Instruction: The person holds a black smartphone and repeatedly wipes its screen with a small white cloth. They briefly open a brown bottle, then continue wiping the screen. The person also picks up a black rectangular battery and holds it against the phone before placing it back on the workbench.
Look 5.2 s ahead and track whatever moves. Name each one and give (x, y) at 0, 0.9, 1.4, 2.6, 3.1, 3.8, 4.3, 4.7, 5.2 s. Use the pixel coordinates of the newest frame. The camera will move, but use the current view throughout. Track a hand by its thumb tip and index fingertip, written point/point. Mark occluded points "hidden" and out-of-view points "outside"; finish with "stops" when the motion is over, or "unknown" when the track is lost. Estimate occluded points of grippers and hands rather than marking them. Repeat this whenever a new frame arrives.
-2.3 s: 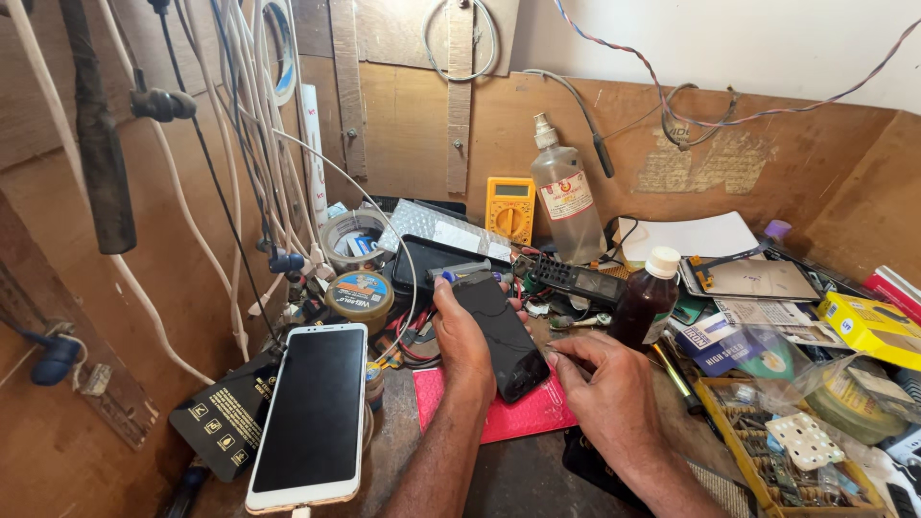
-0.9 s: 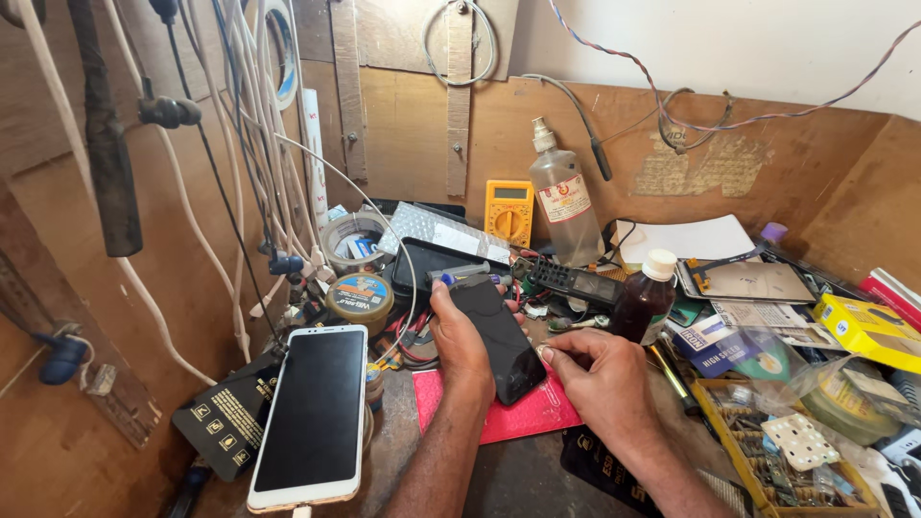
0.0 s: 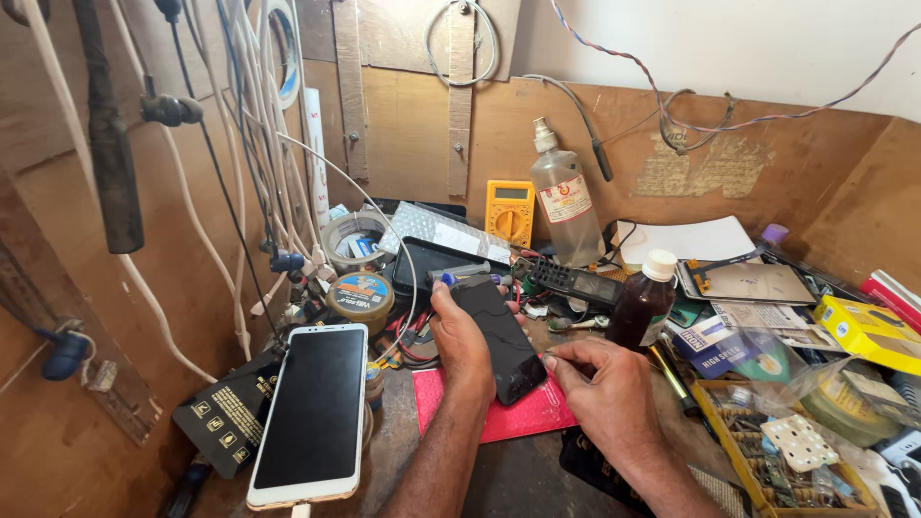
thin metal pry tool with white, yellow and blue label: (547, 358) (548, 358) (550, 358) (547, 353) (546, 353) (543, 349) (542, 345) (536, 339) (539, 346)
right hand: (548, 360)/(553, 355) (549, 360)/(553, 353) (554, 359)/(552, 351) (550, 356)/(553, 346) (550, 356)/(553, 347) (546, 350)/(549, 343) (545, 345)/(544, 338) (536, 336)/(535, 328) (540, 347)/(542, 343)

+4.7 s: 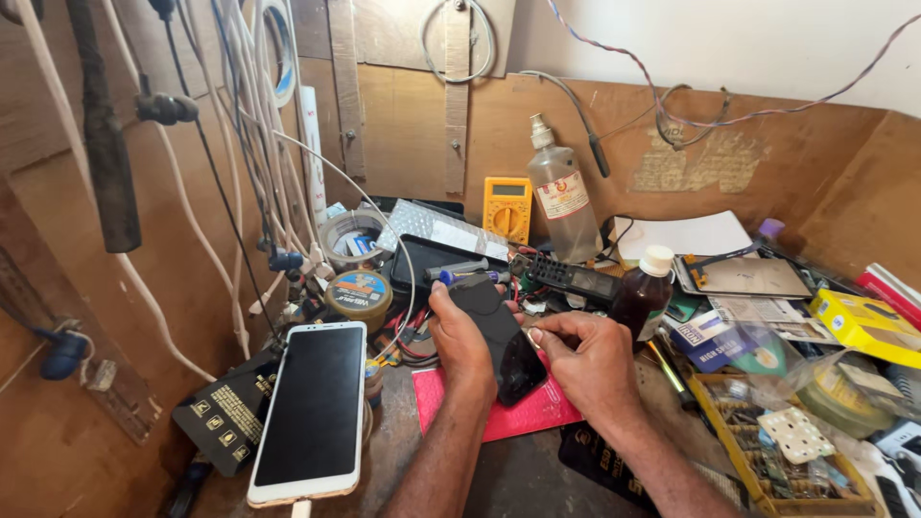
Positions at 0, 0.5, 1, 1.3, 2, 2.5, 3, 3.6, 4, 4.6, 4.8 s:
brown bottle: (640, 301) (640, 301) (640, 301) (640, 301) (640, 301) (640, 301) (640, 301) (640, 301) (638, 306) (638, 311) (630, 322)
thin metal pry tool with white, yellow and blue label: (534, 337) (538, 344) (543, 352) (543, 349) (540, 350) (539, 349) (536, 347) (585, 375) stops
right hand: (535, 333)/(534, 325) (538, 345)/(540, 340) (542, 350)/(545, 345) (545, 349)/(553, 335) (539, 352)/(543, 346) (538, 352)/(541, 346) (538, 349)/(543, 344) (641, 308)/(665, 287) (607, 326)/(667, 293) (615, 318)/(653, 295) (606, 325)/(640, 303)

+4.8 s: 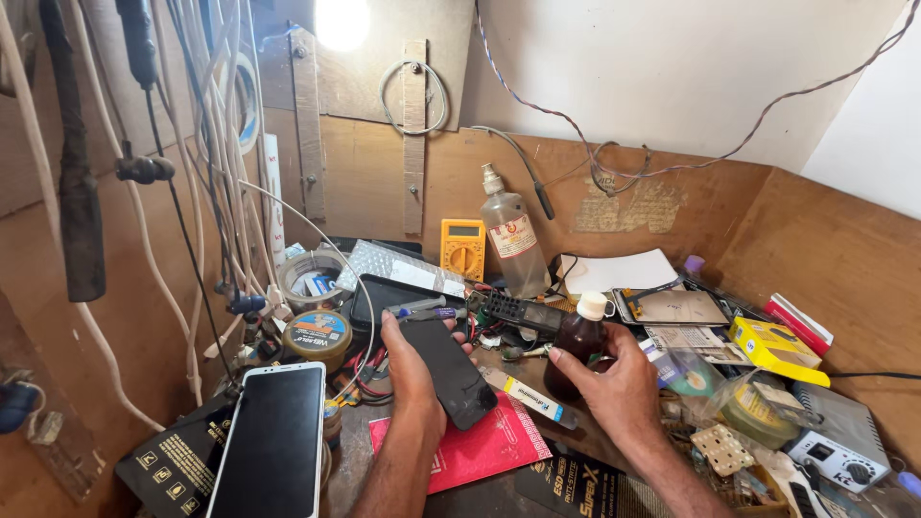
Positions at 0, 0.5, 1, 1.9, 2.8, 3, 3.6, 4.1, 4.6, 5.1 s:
black smartphone with cracked screen: (446, 368) (448, 370) (452, 372) (453, 374) (453, 372) (453, 373) (460, 375) (467, 381) (467, 375) (472, 381)
left hand: (385, 316)/(452, 319) (387, 315)/(453, 322) (391, 316)/(455, 323) (394, 316)/(458, 324) (393, 317)/(459, 324) (393, 317)/(459, 324) (399, 317)/(454, 325) (418, 303)/(421, 318) (401, 297)/(441, 316) (428, 308)/(429, 320)
right hand: (555, 355)/(585, 333) (571, 327)/(611, 296) (572, 310)/(587, 294) (566, 315)/(589, 300) (574, 314)/(582, 296) (589, 309)/(570, 291) (558, 325)/(584, 274) (563, 322)/(584, 286) (567, 320)/(584, 288) (576, 309)/(592, 284)

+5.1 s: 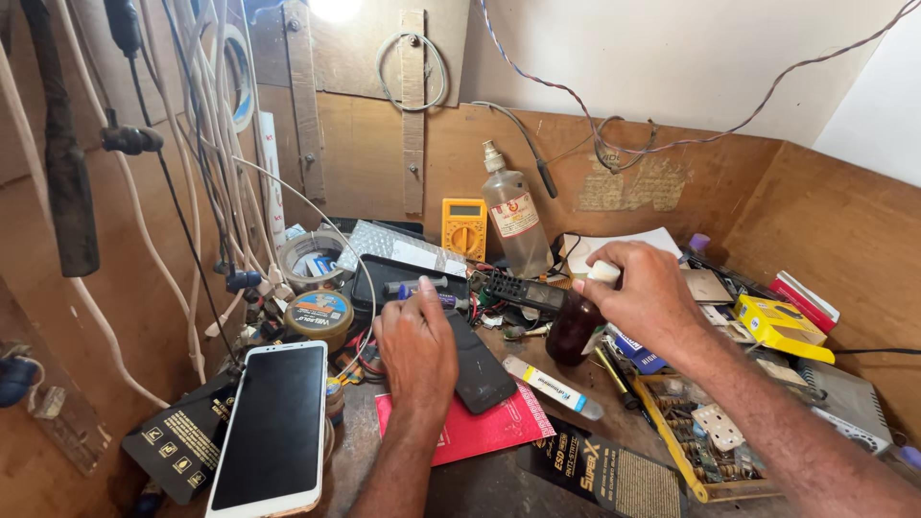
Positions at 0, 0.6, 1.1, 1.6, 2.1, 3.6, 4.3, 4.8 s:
black smartphone with cracked screen: (472, 360) (450, 374) stops
brown bottle: (577, 322) (504, 294) (500, 299) (502, 300) (477, 283) (557, 355) (548, 348) (545, 348)
white bottle cap: (604, 272) (540, 252) (536, 257) (546, 253) (559, 335) hidden hidden hidden
left hand: (427, 287)/(428, 300) (524, 325)/(485, 257) (516, 333)/(483, 267) (516, 333)/(484, 268) (509, 308)/(469, 286) (421, 350)/(383, 354) (426, 355)/(398, 343) (425, 357)/(397, 344)
right hand: (577, 287)/(593, 262) (511, 265)/(526, 247) (528, 273)/(527, 235) (541, 276)/(531, 248) (550, 345)/(559, 321) (551, 386)/(546, 320) (570, 369)/(535, 319) (566, 370)/(531, 319)

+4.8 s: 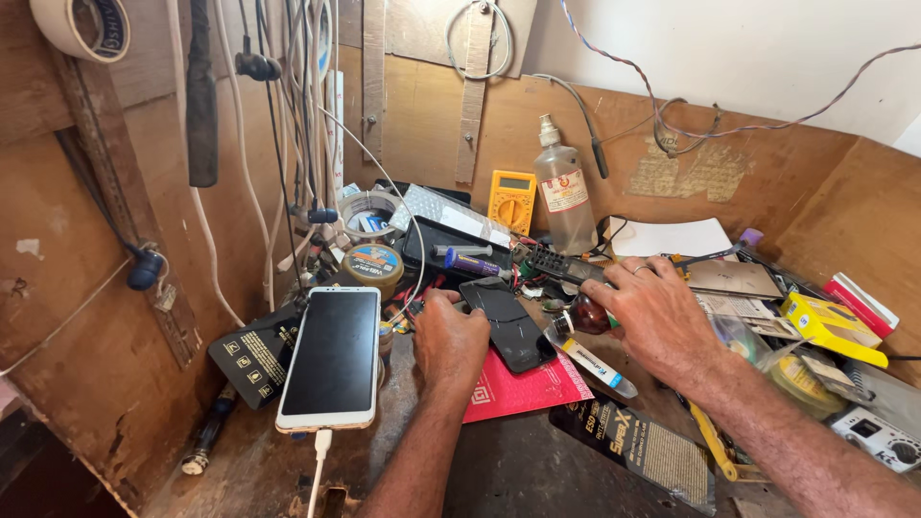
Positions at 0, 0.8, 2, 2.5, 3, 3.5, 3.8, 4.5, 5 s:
black smartphone with cracked screen: (508, 324) (508, 324) (508, 324) (508, 324) (508, 324) (508, 324) (508, 324) (512, 317) (507, 283)
brown bottle: (596, 314) (590, 311) (639, 297) (628, 307) (637, 291) stops
thin metal pry tool with white, yellow and blue label: (590, 361) (590, 361) (590, 361) (590, 361) (576, 353) (570, 343) (569, 337) (565, 337) (555, 312)
left hand: (478, 310)/(450, 296) (477, 312)/(450, 296) (478, 311)/(453, 293) (479, 310)/(452, 295) (480, 309)/(453, 296) (480, 309)/(453, 294) (482, 310)/(451, 294) (493, 301)/(477, 311) (474, 254)/(481, 269)
right hand: (613, 338)/(584, 286) (609, 315)/(587, 287) (619, 300)/(644, 288) (604, 313)/(643, 290) (586, 342)/(596, 340) (579, 340)/(575, 329) (581, 336)/(570, 326) (567, 334)/(566, 322) (562, 311)/(563, 302)

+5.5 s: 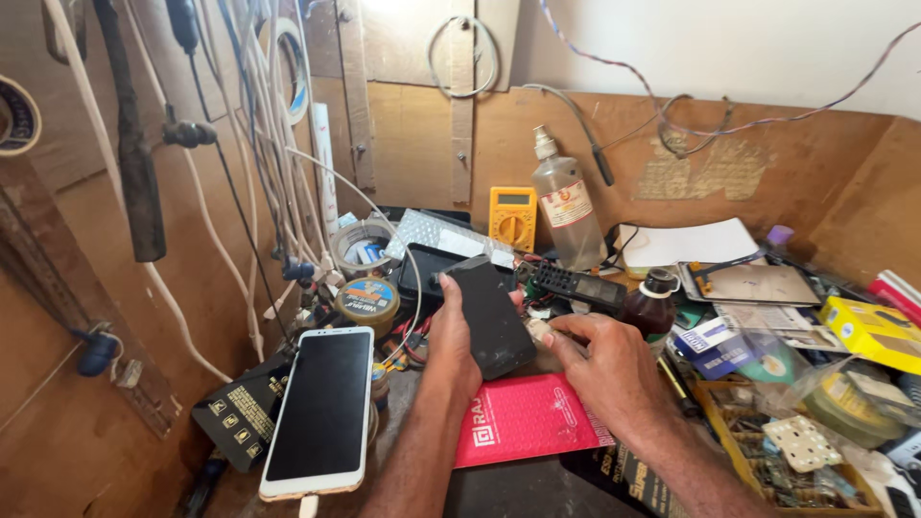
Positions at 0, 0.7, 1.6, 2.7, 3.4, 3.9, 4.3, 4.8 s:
thin metal pry tool with white, yellow and blue label: (543, 334) (537, 336) (535, 332) (521, 309) (517, 311) (527, 339) (529, 340) (533, 351)
left hand: (441, 275)/(494, 278) (439, 277)/(502, 286) (438, 279)/(503, 290) (438, 281)/(492, 293) (437, 284)/(485, 304) (436, 285)/(492, 292) stops
right hand: (547, 336)/(551, 326) (538, 338)/(540, 330) (537, 335)/(540, 328) (524, 312)/(531, 312) (521, 313)/(524, 312) (528, 337)/(531, 332) (532, 343)/(536, 334) (535, 354)/(541, 345)

